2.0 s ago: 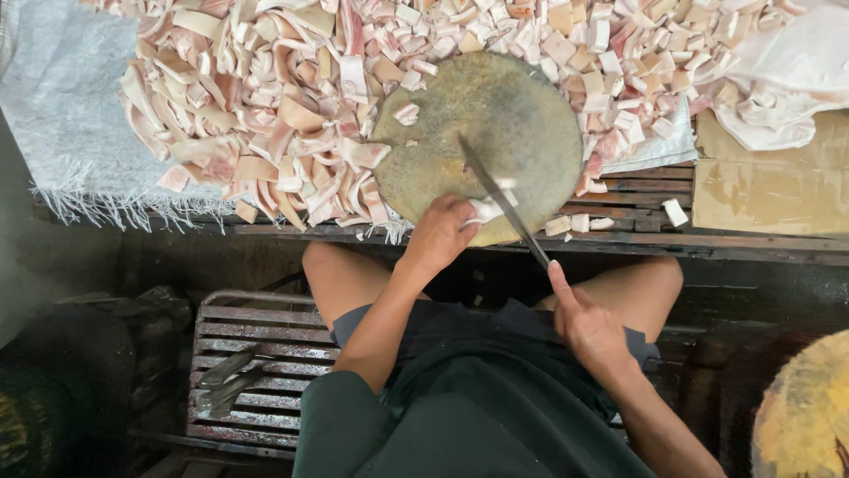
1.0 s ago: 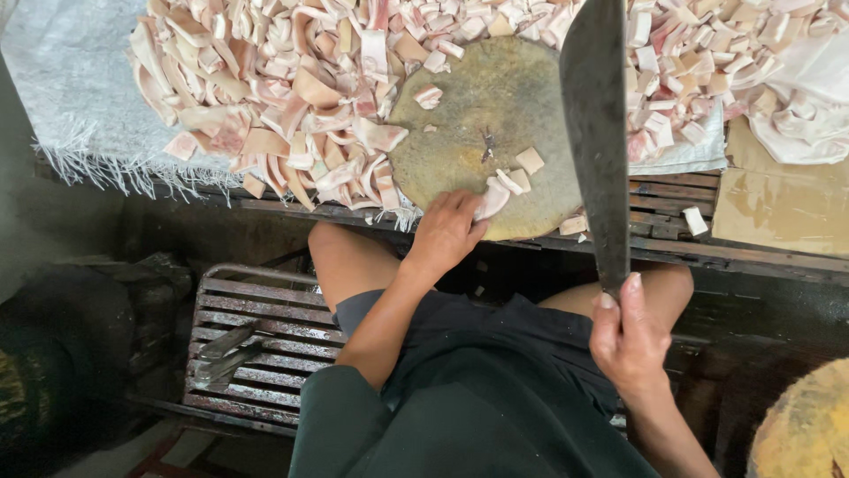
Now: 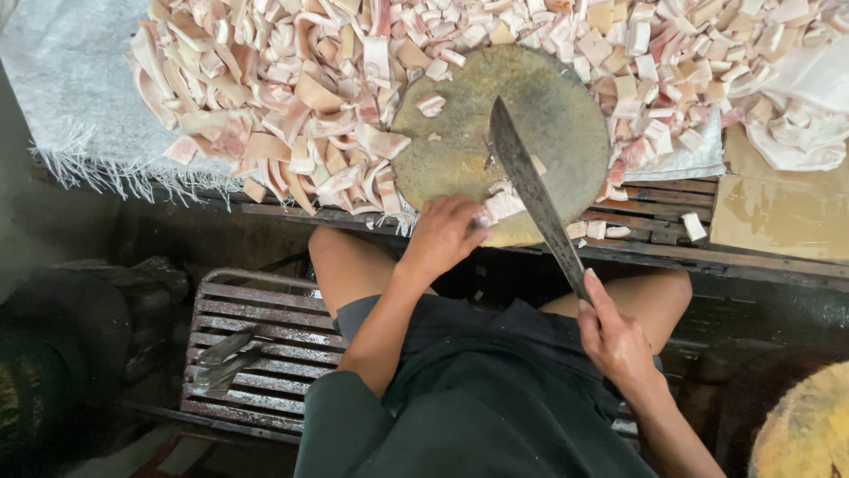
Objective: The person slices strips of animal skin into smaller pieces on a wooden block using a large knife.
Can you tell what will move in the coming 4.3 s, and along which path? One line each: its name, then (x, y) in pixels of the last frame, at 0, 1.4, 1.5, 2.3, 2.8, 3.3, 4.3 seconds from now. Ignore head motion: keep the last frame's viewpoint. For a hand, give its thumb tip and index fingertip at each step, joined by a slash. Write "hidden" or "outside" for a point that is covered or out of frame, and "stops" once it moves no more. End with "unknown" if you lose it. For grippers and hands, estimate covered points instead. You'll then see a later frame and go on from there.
large knife: (544, 212) (595, 187) (576, 206) (593, 177) (572, 217) (541, 216) (555, 218)
left hand: (482, 230)/(475, 208) (501, 205)/(494, 185) (496, 217)/(496, 192) (484, 206)/(490, 201) (476, 211)/(492, 199) (478, 210)/(493, 200) (465, 212)/(458, 193)
right hand: (585, 308)/(592, 272) (604, 293)/(624, 257) (598, 294)/(611, 257) (623, 302)/(639, 263) (610, 319)/(616, 277) (587, 314)/(587, 272) (597, 324)/(608, 282)

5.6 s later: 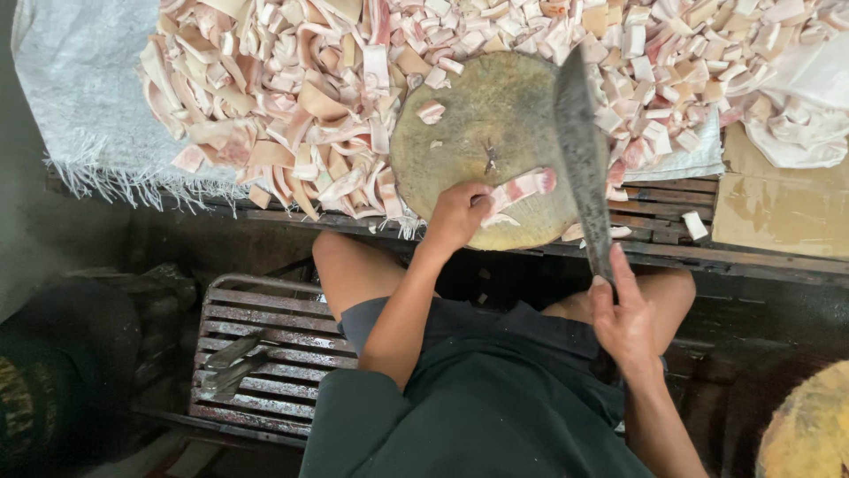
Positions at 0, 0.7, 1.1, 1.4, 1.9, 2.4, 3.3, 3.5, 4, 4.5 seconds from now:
large knife: (588, 179) (573, 208) (557, 195) (590, 193) (561, 208) (534, 213) (595, 202) (526, 221) (536, 228) (564, 155)
pink-streaked strip of skin: (516, 190) (509, 199) (510, 202) (507, 209) (497, 213) (502, 206) (509, 209) (507, 210) (530, 186) hidden
left hand: (489, 196)/(489, 183) (485, 222)/(481, 213) (485, 233)/(481, 214) (484, 233)/(483, 219) (487, 234)/(486, 221) (488, 235)/(486, 219) (500, 234)/(488, 211) (498, 240)/(496, 214) (430, 192)/(423, 178) (393, 27)/outside
right hand: (598, 280)/(617, 246) (605, 296)/(612, 257) (597, 291)/(607, 260) (618, 305)/(632, 268) (600, 304)/(607, 266) (582, 304)/(583, 266) (610, 308)/(624, 282) (587, 307)/(582, 266) (601, 301)/(594, 265) (587, 239)/(598, 208)

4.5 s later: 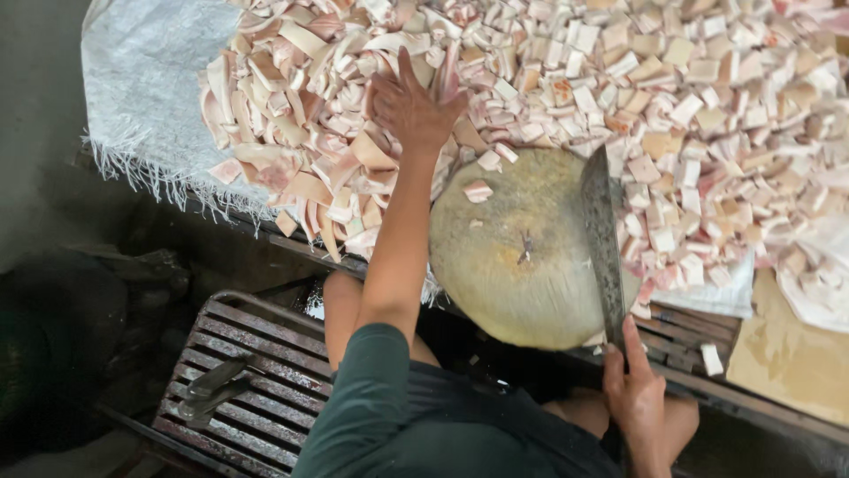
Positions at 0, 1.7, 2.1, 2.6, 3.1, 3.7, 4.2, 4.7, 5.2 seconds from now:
large knife: (606, 259) (600, 273) (604, 244) (603, 221) (597, 211) (475, 129) (484, 121) (490, 110) (486, 102)
bunch of uncut skin strips: (332, 117) (335, 143) (345, 114) (361, 117) (370, 125) (359, 132) (345, 128) (362, 120) (378, 116)
left hand: (467, 93)/(401, 48) (364, 6)/(335, 0) (403, 36)/(386, 45) (452, 146)/(446, 139) (320, 46)/(291, 41) (345, 95)/(313, 73) (414, 139)/(397, 103) (260, 27)/(227, 24) (293, 61)/(267, 56)
right hand: (612, 351)/(630, 322) (606, 359)/(626, 332) (612, 329)/(629, 301) (603, 307)/(622, 276) (587, 304)/(595, 270) (491, 179)/(491, 139) (498, 182)/(501, 139) (504, 176)/(509, 135) (499, 167)/(501, 125)

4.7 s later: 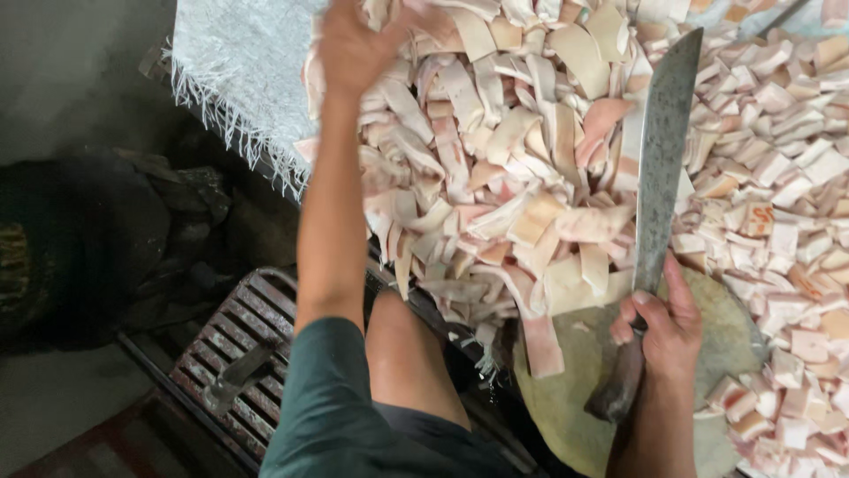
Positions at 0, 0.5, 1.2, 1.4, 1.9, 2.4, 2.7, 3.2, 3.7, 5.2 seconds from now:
large knife: (657, 212) (654, 199) (659, 214) (666, 213) (669, 205) (665, 219) (668, 219) (665, 220) (647, 220) (698, 340)
bunch of uncut skin strips: (484, 153) (495, 142) (503, 165) (499, 158) (505, 163) (507, 166) (510, 166) (502, 173) (499, 176) (523, 203)
left hand: (417, 13)/outside (429, 52)/(393, 25) (586, 252)/(587, 184) (562, 233)/(579, 181) outside (544, 78)/(530, 32) (595, 190)/(583, 156) (405, 63)/outside (428, 121)/(423, 106) (399, 111)/(405, 103)
right hand: (640, 299)/(668, 253) (638, 286)/(662, 236) (640, 308)/(670, 258) (647, 303)/(679, 254) (649, 298)/(679, 249) (652, 303)/(674, 255) (652, 308)/(678, 259) (649, 306)/(671, 257) (641, 308)/(661, 259) (685, 399)/(716, 358)

